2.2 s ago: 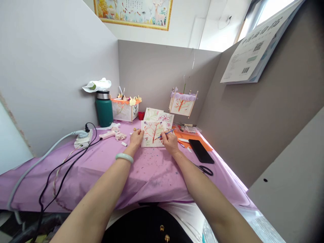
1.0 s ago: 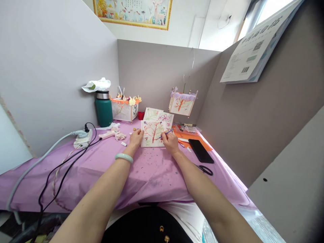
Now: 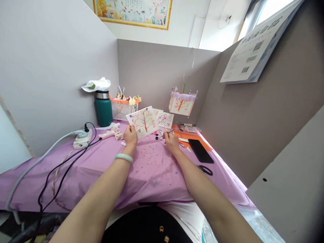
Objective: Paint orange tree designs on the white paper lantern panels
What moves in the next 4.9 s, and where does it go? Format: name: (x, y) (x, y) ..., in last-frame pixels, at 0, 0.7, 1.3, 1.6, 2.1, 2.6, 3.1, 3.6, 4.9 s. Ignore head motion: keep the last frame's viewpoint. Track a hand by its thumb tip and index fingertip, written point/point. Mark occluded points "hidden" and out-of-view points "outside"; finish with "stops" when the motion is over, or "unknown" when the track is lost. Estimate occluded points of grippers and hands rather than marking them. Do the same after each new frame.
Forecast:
white paper panel with orange tree design: (143, 123) (147, 127) (152, 133) stops
thin blue paintbrush: (168, 133) (175, 131) (171, 131) (171, 131) (168, 132) (170, 131) (166, 133) (166, 133) (161, 135)
left hand: (132, 125)/(135, 128) (136, 128)/(139, 129) (142, 131)/(143, 134) (142, 131)/(143, 134) (142, 131)/(143, 134) stops
right hand: (166, 132)/(164, 136) (173, 128)/(170, 131) (168, 131)/(166, 133) (167, 131)/(166, 133) (163, 132)/(162, 136) (166, 131)/(165, 134) (160, 133)/(158, 135) (160, 133)/(158, 135) (156, 135)/(153, 134)

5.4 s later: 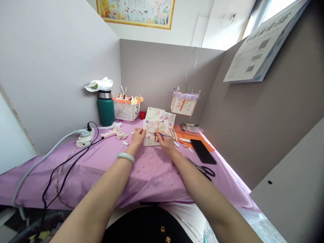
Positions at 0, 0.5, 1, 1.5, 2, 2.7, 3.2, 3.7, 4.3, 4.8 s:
white paper panel with orange tree design: (155, 132) (155, 133) (155, 133) (147, 125) (149, 126) (155, 134) stops
thin blue paintbrush: (162, 135) (167, 133) (170, 132) (173, 131) (177, 130) (167, 132) stops
left hand: (145, 131)/(147, 132) (145, 131)/(146, 133) (145, 130)/(146, 133) (137, 126)/(139, 129) (138, 127)/(141, 129) (146, 131)/(146, 135) stops
right hand: (158, 134)/(155, 133) (162, 134)/(160, 135) (166, 130)/(162, 130) (169, 131)/(167, 134) (172, 130)/(171, 131) (164, 133)/(161, 131) stops

